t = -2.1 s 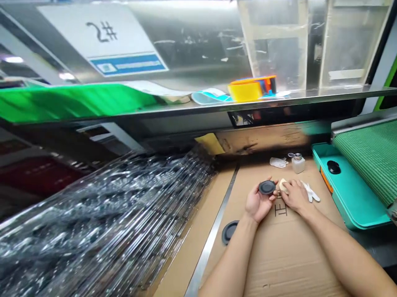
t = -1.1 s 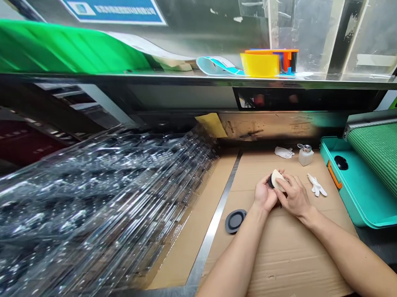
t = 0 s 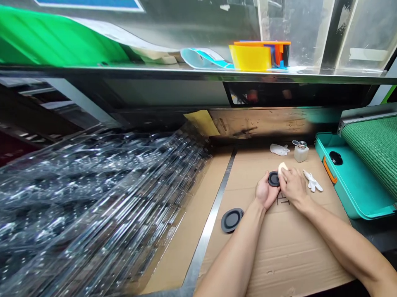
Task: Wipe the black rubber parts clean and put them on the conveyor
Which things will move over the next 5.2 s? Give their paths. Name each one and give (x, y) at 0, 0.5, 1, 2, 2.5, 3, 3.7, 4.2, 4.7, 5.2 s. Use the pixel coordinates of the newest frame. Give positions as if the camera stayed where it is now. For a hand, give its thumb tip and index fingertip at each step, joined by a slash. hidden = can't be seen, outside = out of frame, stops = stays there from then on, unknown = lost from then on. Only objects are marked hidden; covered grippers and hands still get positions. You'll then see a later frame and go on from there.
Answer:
black oval rubber part: (274, 179) (272, 179) (275, 181) (273, 184) (275, 177) (270, 175) (262, 170) (261, 170) (275, 179) (283, 183)
cream half-round sponge: (283, 169) (280, 184) (282, 183) (274, 181) (286, 172) (282, 181) stops
small white wiping cloth: (313, 182) (313, 182) (313, 182) (313, 182) (313, 182) (314, 183) (298, 173) (298, 174) (299, 169) (302, 144)
left hand: (269, 172)/(278, 168) (267, 171)/(276, 167) (271, 173)/(281, 171) (271, 172)/(282, 170) (266, 170)/(273, 168) (263, 166)/(265, 165) (254, 166)/(268, 161) (250, 166)/(266, 167) (267, 169)/(278, 171) (279, 170)/(288, 174)
right hand: (277, 182)/(276, 177) (281, 185)/(278, 179) (286, 181)/(282, 179) (281, 176)/(284, 171) (292, 170)/(295, 166) (307, 172)/(313, 172) (298, 173)/(298, 173) (298, 173)/(298, 175) (296, 168)/(294, 168) (307, 142)/(304, 143)

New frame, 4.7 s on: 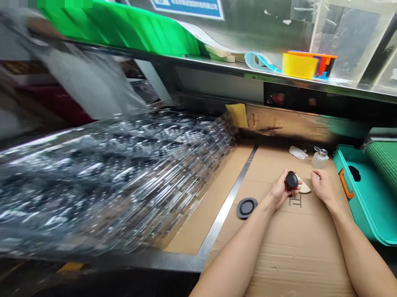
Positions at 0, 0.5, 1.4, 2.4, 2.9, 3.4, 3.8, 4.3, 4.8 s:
black oval rubber part: (292, 180) (299, 185) (295, 184) (299, 192) (299, 190) (297, 189) (299, 190) (292, 184) (288, 182)
small white wiping cloth: (317, 176) (322, 151) (305, 172) hidden hidden hidden hidden (313, 180) (312, 179)
left hand: (287, 168)/(296, 173) (298, 172)/(304, 178) (289, 169)/(301, 179) (297, 177)/(303, 197) (296, 176)/(302, 194) (295, 174)/(301, 193) (295, 176)/(301, 194) (287, 175)/(299, 184) (283, 176)/(296, 180)
right hand: (313, 174)/(310, 174) (327, 151)/(324, 151) (308, 171)/(306, 173) (303, 184)/(302, 187) (302, 182)/(301, 185) (301, 182)/(300, 185) (300, 183)/(300, 186) (306, 177)/(303, 176) (307, 175)/(304, 175)

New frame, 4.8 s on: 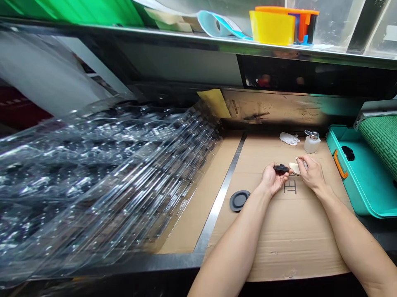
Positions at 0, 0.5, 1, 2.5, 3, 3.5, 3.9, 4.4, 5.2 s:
black oval rubber part: (281, 169) (291, 175) (293, 177) (294, 179) (285, 170) (280, 169) (283, 163) (284, 168) (281, 163)
cream half-round sponge: (295, 168) (295, 168) (295, 168) (295, 168) (295, 168) (295, 168) (293, 163) (298, 160) (300, 163)
small white wiping cloth: (304, 163) (297, 170) hidden hidden hidden (309, 162) (325, 177) stops
left hand: (275, 163)/(288, 166) (287, 160)/(296, 174) (291, 162)/(297, 179) (293, 164)/(296, 182) (279, 162)/(291, 170) (275, 162)/(288, 166) (279, 160)/(283, 154) (280, 162)/(289, 160) (274, 157)/(286, 154)
right hand: (299, 160)/(296, 160) (294, 169)/(293, 171) (298, 169)/(296, 173) (298, 172)/(297, 177) (303, 166)/(301, 170) (306, 164)/(305, 161) (287, 167)/(288, 161) (290, 168)/(290, 162) (297, 167)/(297, 165)

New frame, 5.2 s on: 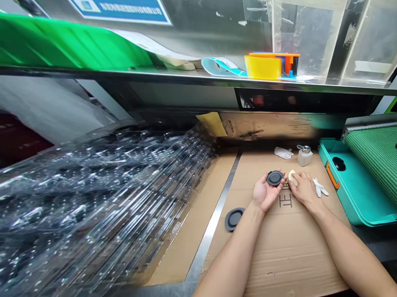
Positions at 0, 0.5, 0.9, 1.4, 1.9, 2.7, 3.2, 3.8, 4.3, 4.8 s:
black oval rubber part: (275, 178) (274, 178) (275, 179) (280, 178) (284, 181) (260, 172) stops
black oval rubber part: outside outside outside outside outside outside outside (292, 177) (270, 179) (277, 177)
cream half-round sponge: (292, 177) (291, 172) (283, 176) hidden hidden (292, 181) (295, 181) (298, 180) (279, 178) (273, 185)
left hand: (268, 173)/(279, 169) (268, 172)/(276, 168) (270, 173)/(276, 171) (288, 183)/(275, 165) (290, 185)/(278, 166) (266, 161)/(261, 161) outside/(387, 145) (290, 176)/(284, 170) (274, 175)/(273, 175) (273, 172)/(282, 171)
right hand: (291, 180)/(291, 178) (289, 177)/(289, 170) (283, 187)/(278, 181) (288, 185)/(286, 182) (287, 187)/(286, 182) (284, 186)/(285, 183) unknown

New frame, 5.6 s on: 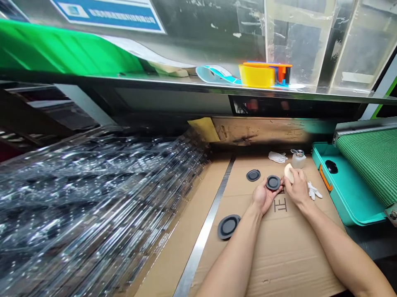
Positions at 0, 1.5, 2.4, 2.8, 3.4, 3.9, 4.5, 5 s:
black oval rubber part: (274, 182) (272, 185) (270, 179) (268, 182) (277, 186) (279, 185) (275, 183) (279, 189)
cream half-round sponge: (289, 173) (277, 182) (283, 182) stops
small white wiping cloth: (314, 191) (314, 191) (314, 191) (314, 191) (308, 161) (302, 149) (294, 157) (286, 182)
left hand: (267, 176)/(276, 176) (271, 178)/(278, 177) (262, 173)/(271, 173) (261, 174)/(275, 176) (268, 172)/(280, 178) (268, 171)/(280, 175) (266, 172)/(277, 175) (276, 177)/(284, 182)
right hand: (285, 178)/(287, 169) (277, 181)/(280, 178) (285, 182)/(286, 178) (288, 181)/(289, 179) (307, 162)/(306, 157) (305, 152)/(302, 152) (296, 157)/(294, 157) (282, 181)/(279, 180)

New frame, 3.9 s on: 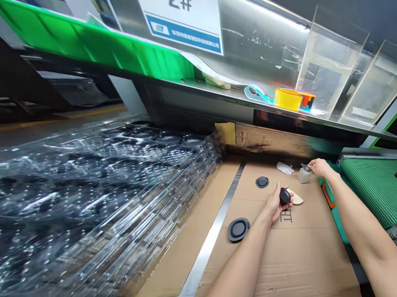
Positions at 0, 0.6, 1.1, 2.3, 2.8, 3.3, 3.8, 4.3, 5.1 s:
black oval rubber part: (285, 196) (281, 194) (285, 200) (286, 203) (287, 205) (287, 206) (288, 208) (288, 207) (290, 212)
small white wiping cloth: (310, 166) (304, 173) (297, 194) hidden hidden hidden hidden hidden hidden
left hand: (279, 182)/(287, 188) (276, 183)/(285, 187) (285, 189)/(291, 195) (284, 190)/(290, 204) unknown
right hand: (311, 169)/(308, 168) (304, 172)/(302, 172) (290, 194)/(287, 192) (290, 196)/(288, 196) stops

